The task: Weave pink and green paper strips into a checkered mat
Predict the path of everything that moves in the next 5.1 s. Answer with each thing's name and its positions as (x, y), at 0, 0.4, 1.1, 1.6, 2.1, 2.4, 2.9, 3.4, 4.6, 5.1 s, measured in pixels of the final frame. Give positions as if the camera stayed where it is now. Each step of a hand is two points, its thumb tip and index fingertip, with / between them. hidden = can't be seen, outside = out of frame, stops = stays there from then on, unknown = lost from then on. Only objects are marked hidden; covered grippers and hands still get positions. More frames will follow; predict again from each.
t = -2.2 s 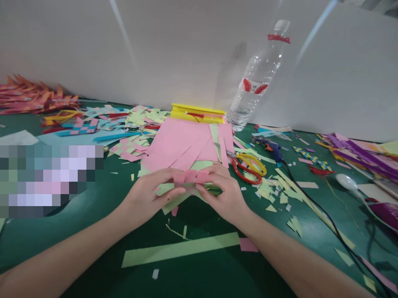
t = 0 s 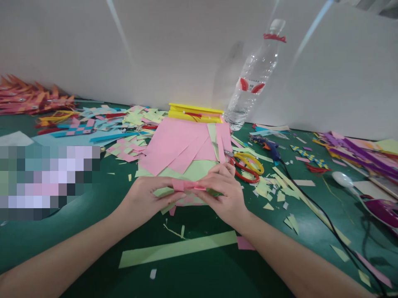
pink and green woven paper mat: (187, 190) (183, 182) (178, 187) (175, 185) (175, 185) (175, 185) (177, 192) (182, 183) (193, 175) (184, 164)
left hand: (184, 192)/(188, 190) (181, 180)/(176, 187) (181, 182)/(178, 190) (177, 181)/(173, 189) (177, 183)/(169, 192) (178, 180)/(169, 194) (180, 184)/(154, 203) (181, 179)/(179, 187) (186, 189)/(181, 196) (177, 174)/(175, 178)
right hand: (194, 186)/(192, 190) (195, 184)/(194, 179) (191, 188)/(189, 189) (187, 197)/(189, 188) (188, 192)/(191, 196) (189, 192)/(189, 177) (191, 190)/(187, 192) (192, 187)/(191, 188) (196, 179)/(199, 184) (195, 177)/(194, 181)

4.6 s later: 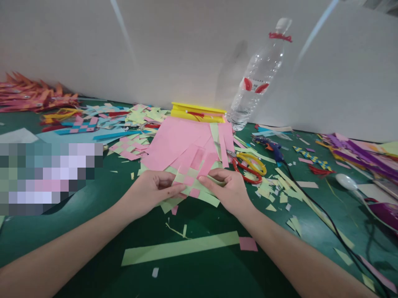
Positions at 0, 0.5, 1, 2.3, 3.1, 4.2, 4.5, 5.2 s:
pink and green woven paper mat: (195, 175) (187, 163) (184, 166) (183, 168) (186, 167) (179, 183) stops
left hand: (188, 188)/(184, 196) (180, 173)/(177, 177) (186, 184)/(181, 178) (187, 183)/(183, 184) (178, 173)/(172, 187) (183, 181)/(172, 198) (180, 178)/(181, 180) (178, 179)/(181, 182)
right hand: (199, 178)/(202, 184) (198, 177)/(197, 181) (195, 186)/(196, 196) (199, 180)/(203, 190) (202, 177)/(203, 179) (196, 184)/(191, 186) (193, 188)/(191, 187) (193, 190)/(189, 189)

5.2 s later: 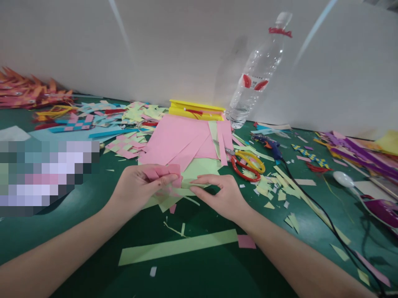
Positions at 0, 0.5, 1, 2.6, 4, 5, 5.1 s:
pink and green woven paper mat: (174, 183) (174, 184) (176, 180) (174, 178) (179, 168) (184, 169) (185, 168)
left hand: (176, 177)/(178, 181) (178, 178)/(178, 182) (178, 179)/(172, 189) (174, 170)/(172, 176) (186, 186)/(182, 184) (184, 181)/(185, 179) (181, 179)/(181, 178)

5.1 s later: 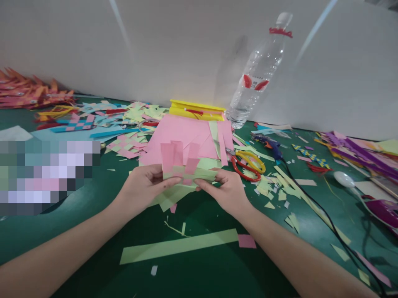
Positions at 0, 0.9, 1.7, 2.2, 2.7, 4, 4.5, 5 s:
pink and green woven paper mat: (185, 168) (186, 173) (187, 177) (188, 181) (188, 181) (177, 178) (176, 180) (175, 175)
left hand: (182, 179)/(182, 178) (184, 182)/(185, 182) (179, 177)/(178, 183) (184, 181)/(180, 189) (183, 183)/(183, 190) (178, 174)/(176, 181) (178, 175)/(175, 179) (179, 176)/(174, 184)
right hand: (195, 183)/(196, 186) (200, 175)/(197, 177) (198, 181)/(196, 174) (196, 181)/(196, 185) (197, 182)/(196, 183) (192, 185)/(196, 189) (193, 187)/(194, 186) (194, 189)/(195, 186)

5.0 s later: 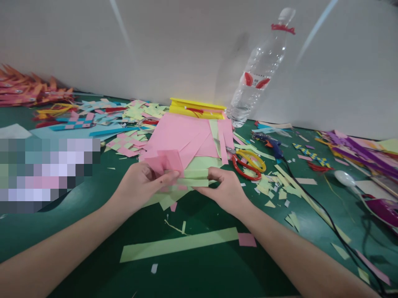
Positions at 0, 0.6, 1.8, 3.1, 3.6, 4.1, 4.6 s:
pink and green woven paper mat: (175, 174) (176, 169) (175, 171) (176, 184) (179, 181) (177, 185) (180, 181)
left hand: (180, 174)/(174, 182) (185, 187)/(185, 183) (183, 186)/(179, 185) (182, 177)/(168, 189) (175, 166)/(169, 152) (177, 171)/(171, 163) (167, 160)/(166, 147)
right hand: (194, 187)/(196, 184) (196, 185)/(198, 181) (192, 195)/(192, 177) (197, 182)/(195, 182) (199, 178)/(198, 181) (199, 181)/(195, 185) (201, 176)/(199, 179)

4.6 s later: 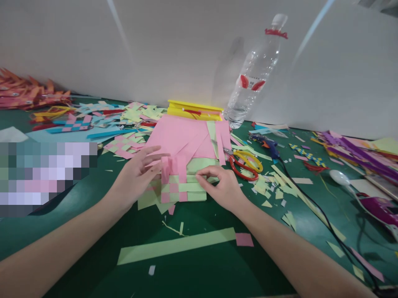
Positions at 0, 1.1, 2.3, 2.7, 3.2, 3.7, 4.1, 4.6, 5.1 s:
pink and green woven paper mat: (178, 182) (177, 185) (179, 182) (179, 182) (180, 181) (180, 181) (181, 179) (182, 176) (184, 176)
left hand: (164, 162)/(163, 149) (172, 199)/(175, 178) (173, 204)/(172, 205) (172, 198)/(175, 200) (170, 200)/(157, 195) (168, 198)/(158, 197) (173, 200)/(164, 199) (170, 185)/(173, 183) (177, 185)/(185, 187)
right hand: (198, 177)/(196, 181) (187, 202)/(185, 180) (187, 198)/(181, 198) (187, 197)/(182, 196) (186, 198)/(188, 185) (186, 198)/(192, 189) (191, 186)/(193, 188) (197, 178)/(197, 179) (198, 175)/(196, 176)

